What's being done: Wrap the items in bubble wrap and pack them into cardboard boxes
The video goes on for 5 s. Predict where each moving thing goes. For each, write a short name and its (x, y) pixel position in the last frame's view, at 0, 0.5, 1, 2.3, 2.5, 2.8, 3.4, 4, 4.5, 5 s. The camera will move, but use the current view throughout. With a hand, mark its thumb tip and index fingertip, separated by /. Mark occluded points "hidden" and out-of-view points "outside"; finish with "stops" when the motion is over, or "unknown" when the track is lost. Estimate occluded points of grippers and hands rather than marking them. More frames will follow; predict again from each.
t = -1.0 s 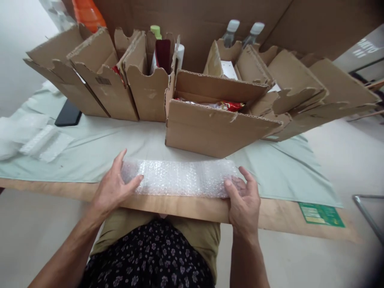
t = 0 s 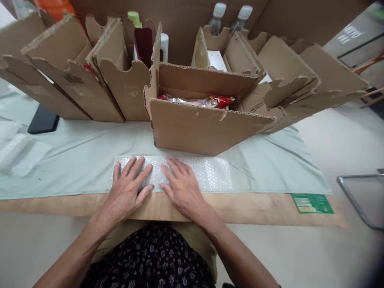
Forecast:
long bubble wrap strip: (173, 173) (181, 175) (170, 184) (121, 164) (125, 163) (126, 162) (130, 168) (130, 171) (127, 182) (138, 203)
left hand: (149, 182)/(151, 167) (142, 180)/(143, 165) (110, 174)/(110, 177) (116, 193)/(118, 176) (116, 185)/(118, 166) (115, 187)/(110, 169) (122, 190)/(125, 176) (120, 183)/(123, 170) (116, 185)/(116, 172) (128, 204)/(120, 174)
right hand: (161, 181)/(156, 165) (226, 169)/(225, 161) (214, 193)/(218, 175) (144, 193)/(151, 158) (150, 197)/(141, 181) (151, 188)/(138, 185) (144, 199)/(133, 194) (144, 190)/(134, 183) (141, 191)/(133, 183) (149, 210)/(148, 184)

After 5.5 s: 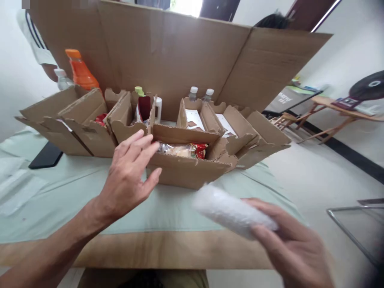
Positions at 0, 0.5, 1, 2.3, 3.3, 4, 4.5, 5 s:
long bubble wrap strip: (233, 211) (216, 182) (205, 162) hidden hidden hidden hidden hidden
cardboard box with clear and red cracker bag: (186, 160) (184, 159) (182, 159) (174, 183) (184, 168) (168, 110) stops
left hand: (155, 171)/(161, 150) (156, 176)/(167, 175) unknown

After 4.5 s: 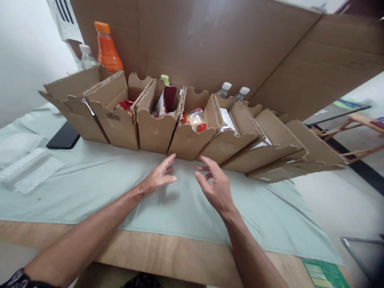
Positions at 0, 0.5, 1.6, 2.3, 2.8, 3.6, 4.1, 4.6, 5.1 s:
small bubble wrap sheet: (31, 170) (31, 170) (31, 170) (31, 170) (31, 170) (68, 179) (167, 220) stops
cardboard box with maroon and white bag: (160, 118) (160, 118) (180, 209) (209, 165) stops
left hand: (177, 178)/(175, 153) (177, 177)/(180, 157) (112, 224)/(103, 189) (167, 197)/(158, 165) (154, 237)/(159, 200) (29, 204)/(35, 197) (125, 220)/(123, 200) (130, 214)/(135, 201) (131, 209)/(131, 211)
right hand: (199, 170)/(201, 154) (213, 149)/(214, 135) (290, 249)/(301, 227) (216, 192)/(219, 187) (209, 211)/(211, 196) (199, 233)/(198, 216) (183, 227)/(180, 220) (188, 230)/(188, 235) (193, 229)/(192, 220)

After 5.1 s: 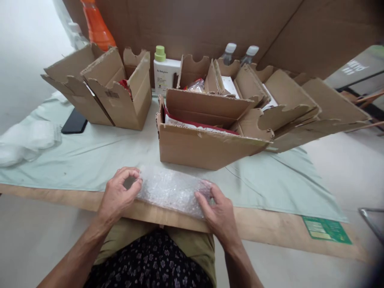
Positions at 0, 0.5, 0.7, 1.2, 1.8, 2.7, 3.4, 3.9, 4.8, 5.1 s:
small bubble wrap sheet: (173, 190) (178, 181) (176, 182) (177, 185) (144, 180) (137, 168) (139, 175) (140, 190) (319, 78) (193, 125)
cardboard box with maroon and white bag: (209, 134) (209, 134) (209, 134) (209, 134) (209, 134) (209, 134) (209, 134) (209, 134) (215, 129) (215, 130)
left hand: (141, 177)/(141, 179) (164, 196)/(170, 171) (164, 194)/(164, 173) (150, 181)/(147, 170) (133, 156)/(133, 141) (131, 186)/(131, 173) (128, 181)/(126, 170) (134, 189)/(125, 168) (197, 141)/(197, 134) (197, 138)/(197, 135)
right hand: (197, 190)/(196, 185) (185, 187)/(181, 172) (176, 193)/(176, 175) (211, 182)/(207, 178) (156, 205)/(159, 180) (155, 188)/(146, 186) (149, 185)/(145, 182) (153, 190)/(152, 178) (288, 93)/(282, 92) (207, 121)/(205, 126)

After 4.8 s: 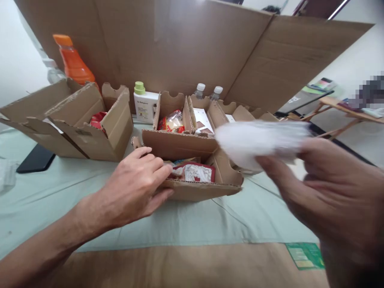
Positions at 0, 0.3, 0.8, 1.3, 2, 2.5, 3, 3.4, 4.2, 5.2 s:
small bubble wrap sheet: (261, 142) (169, 161) (168, 161) (172, 159) (147, 184) (134, 175) (149, 166) (147, 166) (146, 120) (146, 120)
cardboard box with maroon and white bag: (189, 168) (189, 169) (185, 172) (182, 174) (153, 220) (125, 200) (141, 186) (132, 182) (135, 134) (121, 123)
left hand: (171, 185)/(171, 176) (171, 183)/(172, 178) (170, 180)/(171, 169) (152, 190)/(142, 161) (111, 230)/(95, 183) (94, 215)/(87, 183) (126, 221)/(116, 182) (126, 219)/(121, 183) (126, 159)/(126, 155) (102, 231)/(111, 214)
right hand: (242, 149)/(238, 145) (182, 156)/(181, 163) (173, 157)/(180, 166) (212, 193)/(213, 178) (178, 243)/(184, 209) (175, 220)/(182, 192) (171, 221)/(178, 192) (163, 228)/(165, 204) (155, 205)/(146, 188) (124, 172)/(118, 153)

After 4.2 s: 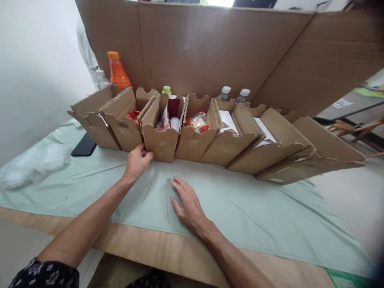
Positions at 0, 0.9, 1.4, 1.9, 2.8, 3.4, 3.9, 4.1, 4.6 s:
small bubble wrap sheet: (54, 157) (54, 157) (54, 157) (54, 157) (54, 157) (49, 156) (67, 154) (93, 182) (169, 234)
cardboard box with maroon and white bag: (165, 130) (159, 118) stops
cardboard box with red snack bag: (131, 120) (131, 120) (110, 142) (143, 149) (202, 161) (195, 162) stops
left hand: (152, 153)/(151, 150) (130, 211)/(137, 199) (86, 197)/(84, 184) unknown
right hand: (175, 199)/(168, 181) (155, 161)/(150, 145) (119, 157)/(116, 164) (223, 255)/(222, 202) (208, 194)/(211, 190) (207, 193)/(212, 198) (208, 194)/(211, 196) (217, 203)/(217, 200) (187, 232)/(184, 229)

